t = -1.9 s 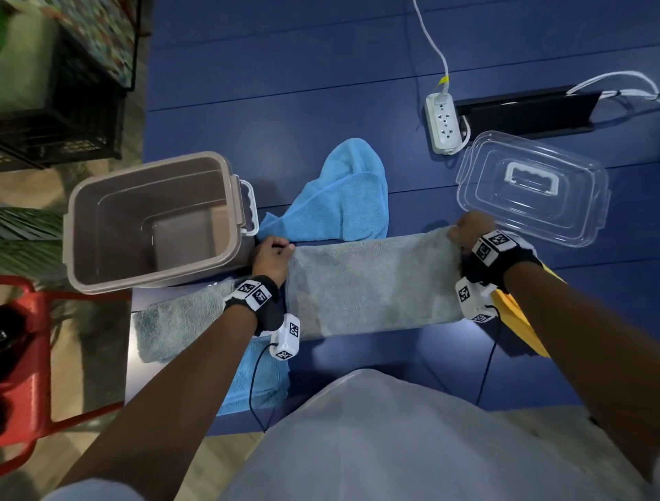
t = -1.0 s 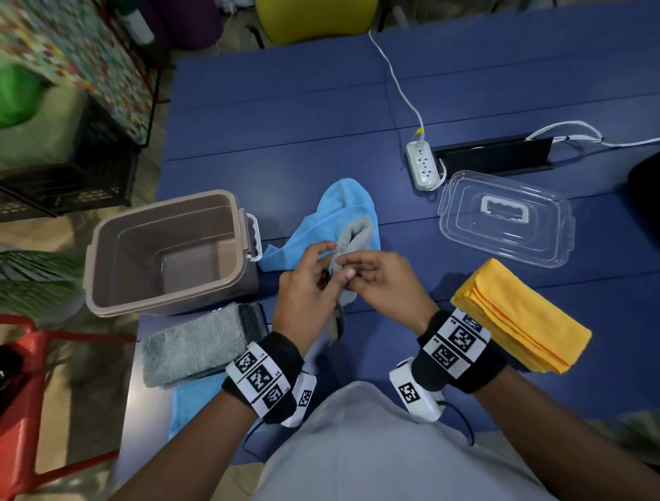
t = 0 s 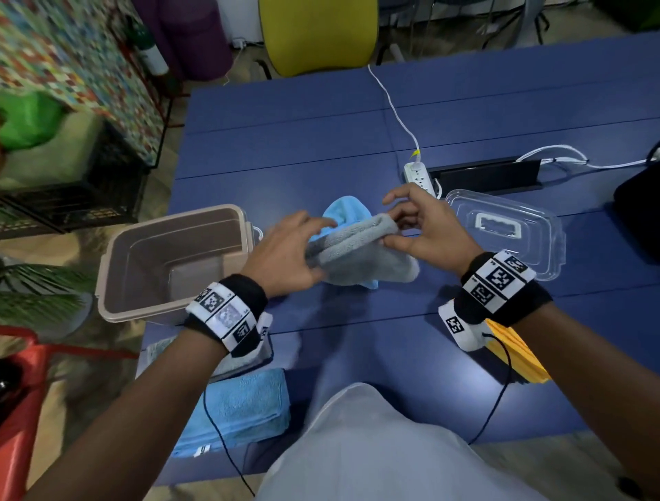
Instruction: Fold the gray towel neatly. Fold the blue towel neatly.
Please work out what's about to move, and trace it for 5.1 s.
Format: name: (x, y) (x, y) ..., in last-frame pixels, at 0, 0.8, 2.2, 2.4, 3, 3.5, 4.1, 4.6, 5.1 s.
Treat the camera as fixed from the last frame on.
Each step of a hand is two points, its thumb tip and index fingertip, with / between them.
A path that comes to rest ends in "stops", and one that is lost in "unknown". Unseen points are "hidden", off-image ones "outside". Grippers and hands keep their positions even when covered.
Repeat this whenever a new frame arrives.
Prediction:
gray towel: (361, 254) (389, 329) (344, 339) (264, 332) (193, 354) (188, 345) stops
blue towel: (346, 213) (346, 213) (346, 213) (346, 213) (346, 213) (303, 234) (338, 259) (365, 272) (372, 185)
left hand: (321, 267)/(332, 227) (331, 357)/(344, 343) (330, 334)/(310, 321) (247, 337)/(247, 320) (162, 360)/(157, 333) (252, 307)/(254, 305) (312, 294)/(314, 272) (303, 252)/(307, 245) (249, 145)/(241, 154)
right hand: (381, 244)/(385, 206) (442, 348)/(420, 331) (372, 332)/(360, 329) (299, 313)/(289, 311) (230, 340)/(223, 325) (325, 267)/(320, 250) (354, 298)/(343, 263) (398, 252)/(424, 244) (491, 84)/(489, 117)

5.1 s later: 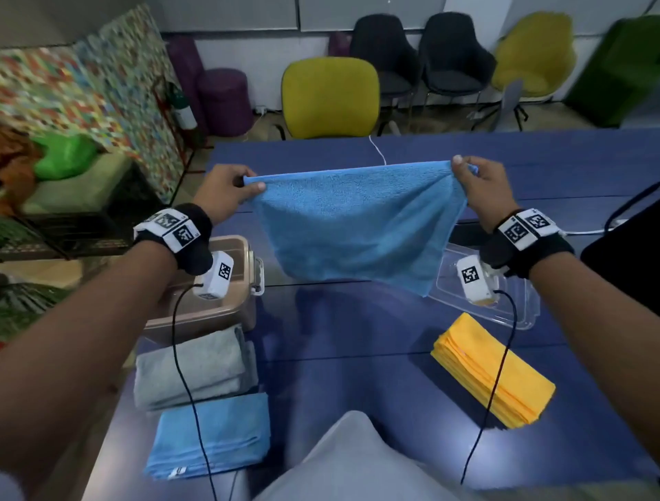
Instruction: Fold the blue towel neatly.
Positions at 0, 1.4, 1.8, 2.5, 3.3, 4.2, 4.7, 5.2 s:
blue towel: (359, 222) (359, 375) (354, 369) (346, 343) (355, 285) (368, 276) (338, 305) (351, 300)
left hand: (263, 187)/(256, 193) (282, 351)/(281, 355) (280, 336)/(281, 334) (264, 319)/(274, 319) (244, 279)/(246, 281) (283, 262)/(287, 252) (351, 270)/(352, 260) (341, 288)/(364, 266)
right hand: (453, 155)/(453, 179) (425, 366)/(420, 363) (399, 340)/(400, 338) (409, 318)/(409, 318) (444, 244)/(456, 238) (436, 228)/(440, 230) (357, 264)/(360, 260) (374, 304)/(350, 249)

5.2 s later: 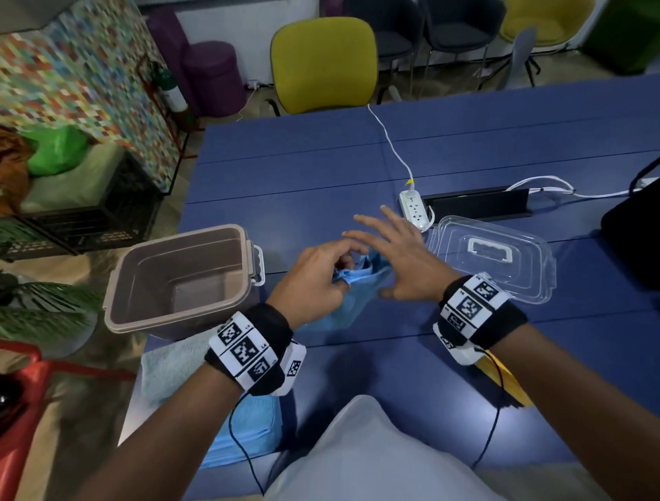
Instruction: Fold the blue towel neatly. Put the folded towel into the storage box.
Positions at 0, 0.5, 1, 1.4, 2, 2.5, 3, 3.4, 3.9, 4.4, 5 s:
blue towel: (354, 289) (367, 291) (366, 255) (364, 334) (362, 331) (352, 338) (206, 377) (210, 420) (224, 419) (239, 415) (167, 244)
stack of folded blue towels: (247, 429) (247, 429) (247, 429) (247, 429) (247, 429) (247, 429) (247, 429) (247, 429) (219, 455) (237, 449) (156, 277)
left hand: (342, 278)/(366, 253) (353, 307)/(357, 262) (325, 258)/(325, 254) (331, 363)/(330, 353) (329, 331)/(315, 328) (321, 344)/(320, 337) (177, 379)/(166, 363) (160, 456)/(168, 441) (193, 409)/(188, 413) (218, 418)/(232, 422) (122, 244)/(140, 248)
right hand: (379, 292)/(350, 234) (355, 272)/(357, 259) (407, 257)/(408, 247) (410, 361)/(399, 338) (394, 327)/(406, 317) (375, 337)/(374, 328) (229, 370)/(232, 347) (265, 433)/(233, 437) (248, 413)/(277, 382) (253, 411)/(253, 410) (183, 241)/(198, 232)

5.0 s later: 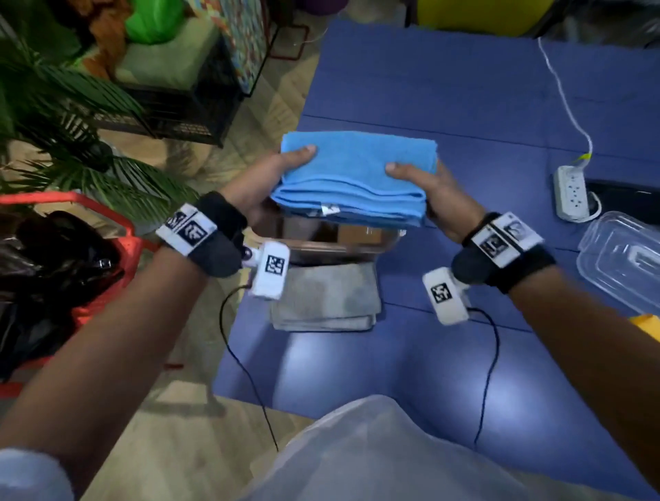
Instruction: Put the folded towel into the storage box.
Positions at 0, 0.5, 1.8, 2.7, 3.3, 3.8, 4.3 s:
gray towel: (327, 292) (327, 292) (327, 292) (324, 298) (329, 304) (338, 316) (314, 164)
blue towel: (357, 167) (319, 216) (320, 224) stops
stack of folded gray towels: (325, 323) (325, 323) (325, 323) (326, 329) (332, 337) (339, 357) (312, 210)
stack of folded blue towels: (351, 205) (318, 234) (318, 239) stops
left hand: (315, 155)/(327, 164) (296, 206)/(273, 185) (260, 239)/(253, 262) (309, 294)/(276, 296) (318, 304)/(291, 302) (329, 316)/(325, 314) (285, 153)/(280, 152)
right hand: (386, 171)/(385, 161) (329, 217)/(337, 219) (389, 255)/(394, 256) (329, 307)/(371, 283) (337, 315)/(368, 285) (352, 329)/(346, 311) (341, 165)/(351, 149)

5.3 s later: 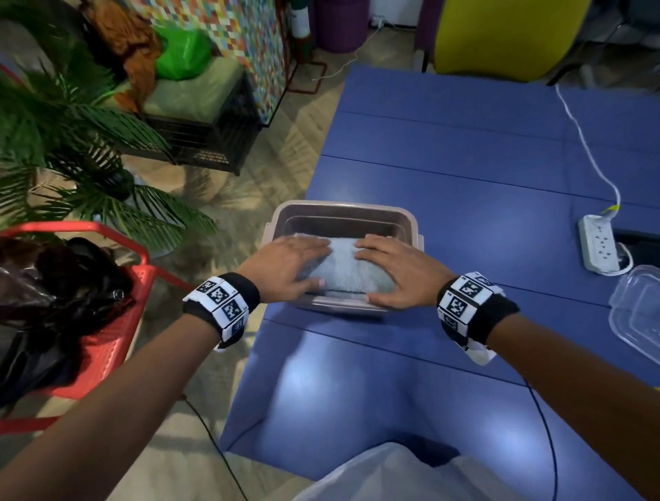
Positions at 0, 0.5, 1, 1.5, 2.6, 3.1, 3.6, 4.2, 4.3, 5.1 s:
gray towel: (343, 269) (351, 236) (345, 230) (342, 254) (340, 238) (342, 238) (342, 239) (342, 239) (342, 239) (364, 230)
stack of folded gray towels: (342, 296) (337, 264) (337, 264) (337, 264) (337, 264) (337, 264) (344, 262) (344, 265) (344, 264) (333, 277)
left hand: (323, 279)/(330, 244) (307, 245)/(324, 223) (306, 229)/(313, 222) (311, 293)/(320, 253) (305, 248)/(314, 236) (307, 247)/(312, 233) (311, 294)/(314, 269) (321, 239)/(314, 233) (317, 225)/(317, 215) (327, 255)/(356, 249)
right hand: (366, 293)/(356, 255) (381, 240)/(368, 221) (383, 231)/(371, 219) (360, 294)/(352, 256) (377, 243)/(368, 233) (365, 249)/(370, 240) (371, 296)/(360, 276) (369, 245)/(366, 231) (376, 237)/(368, 223) (354, 285)/(344, 269)

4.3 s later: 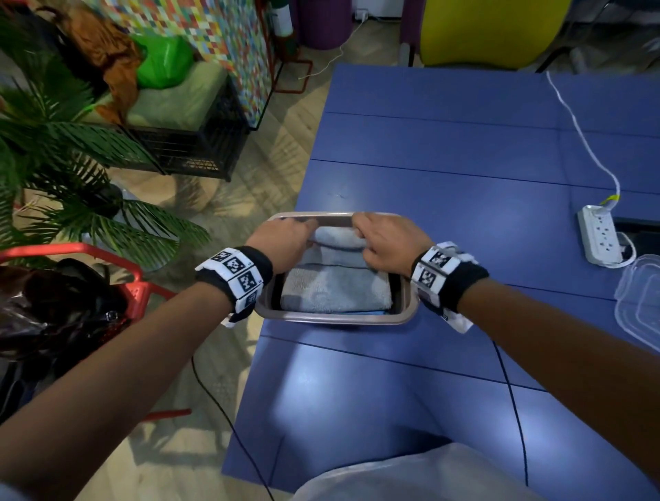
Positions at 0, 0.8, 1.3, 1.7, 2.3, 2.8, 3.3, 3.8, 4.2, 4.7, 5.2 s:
gray towel: (334, 257) (357, 243) (349, 255) (342, 259) (333, 262) (332, 253) (335, 252) (343, 257) stops
stack of folded gray towels: (336, 286) (327, 295) (333, 304) (335, 305) (342, 311) (340, 305) (335, 304) stops
taupe plastic storage box: (336, 268) (336, 268) (336, 268) (336, 268) (334, 284) (334, 285) (331, 283) (331, 282) (303, 273) stops
left hand: (309, 238)/(307, 228) (321, 268)/(351, 259) (325, 288)/(339, 273) (330, 296)/(338, 288) (324, 306)/(327, 300) (330, 290)/(326, 288) (311, 278)/(320, 248) (305, 277)/(314, 250) (545, 335)/(537, 315) outside outside
right hand: (370, 247)/(362, 234) (351, 298)/(340, 281) (339, 301)/(353, 279) (351, 279)/(364, 273) (361, 261)/(363, 258) (375, 258)/(372, 258) (346, 280)/(342, 258) (374, 264)/(373, 245) outside outside outside

